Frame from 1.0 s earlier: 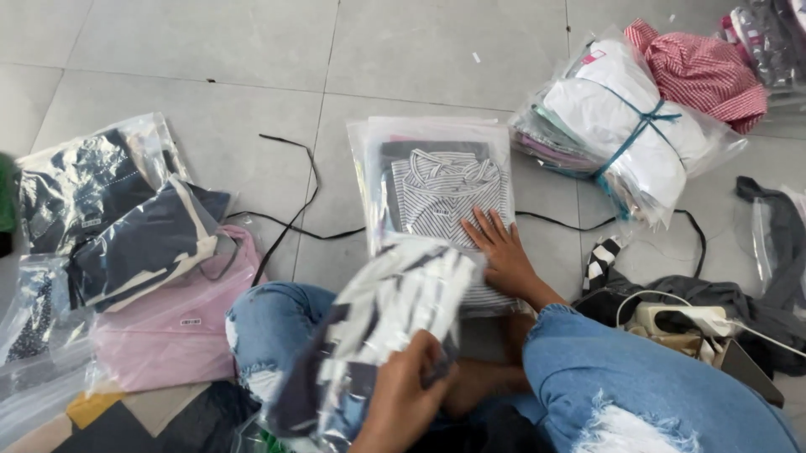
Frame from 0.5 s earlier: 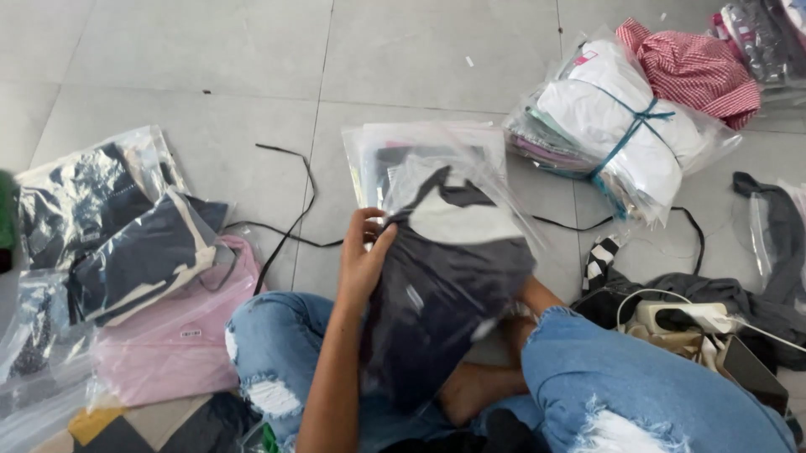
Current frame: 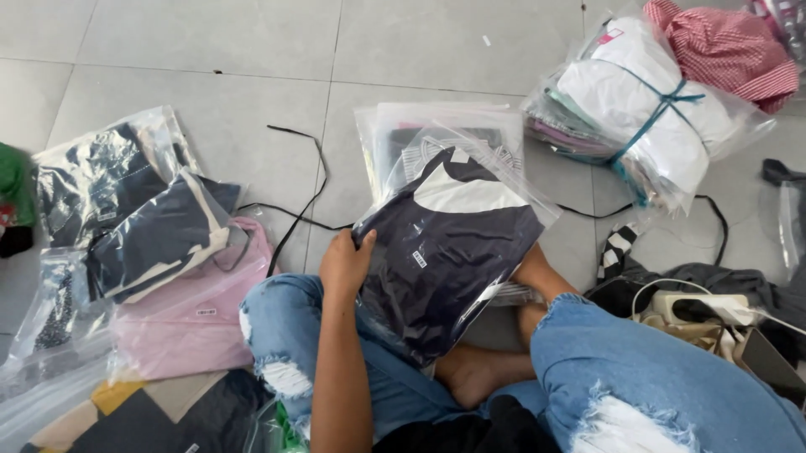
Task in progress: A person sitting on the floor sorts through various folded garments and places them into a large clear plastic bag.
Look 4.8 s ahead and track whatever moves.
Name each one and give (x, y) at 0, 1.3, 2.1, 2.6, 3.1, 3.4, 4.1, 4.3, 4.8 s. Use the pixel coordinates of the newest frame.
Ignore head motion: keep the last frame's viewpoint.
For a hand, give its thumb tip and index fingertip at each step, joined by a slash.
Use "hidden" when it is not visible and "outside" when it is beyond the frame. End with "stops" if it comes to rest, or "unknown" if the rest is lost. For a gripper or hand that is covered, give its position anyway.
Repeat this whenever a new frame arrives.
dark Nike garment in clear plastic bag: (447, 249) (439, 216) (441, 216) (441, 215) (538, 190) (607, 205) (460, 223) (458, 222) (459, 212)
left hand: (373, 233)/(353, 242) (366, 241)/(361, 238) (368, 246)/(362, 238) (373, 250)/(368, 242) (382, 242)/(386, 237) (385, 245)/(387, 240) (386, 231)/(384, 234) (391, 236)/(386, 236) (390, 236)/(387, 233)
right hand: (495, 250)/(496, 220) (519, 213)/(525, 201) (506, 232)/(514, 227) (505, 232)/(512, 223) (617, 176)/(615, 161) (600, 150)/(602, 122) (534, 228)/(541, 219) (527, 227)/(538, 217) (534, 201)/(539, 183)

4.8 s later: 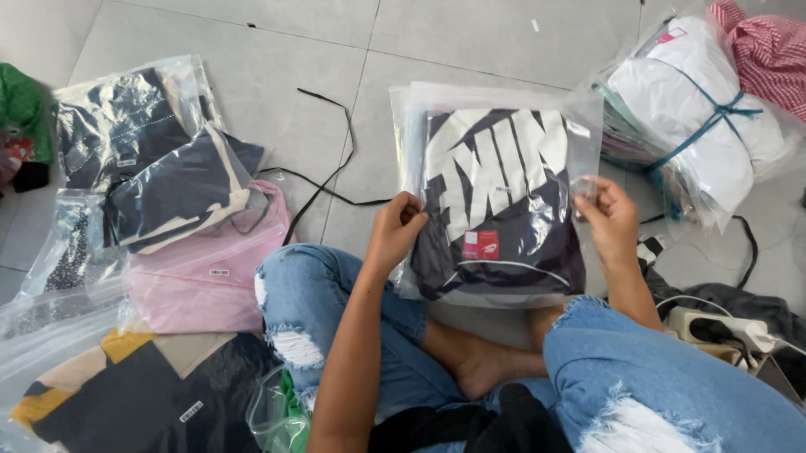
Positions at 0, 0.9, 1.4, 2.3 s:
left hand: (425, 216)/(422, 212) (408, 205)/(401, 199) (416, 234)/(407, 234) (430, 249)/(417, 247)
right hand: (576, 201)/(585, 183) (552, 212)/(569, 194) (560, 217)/(563, 204) (505, 223)/(533, 170)

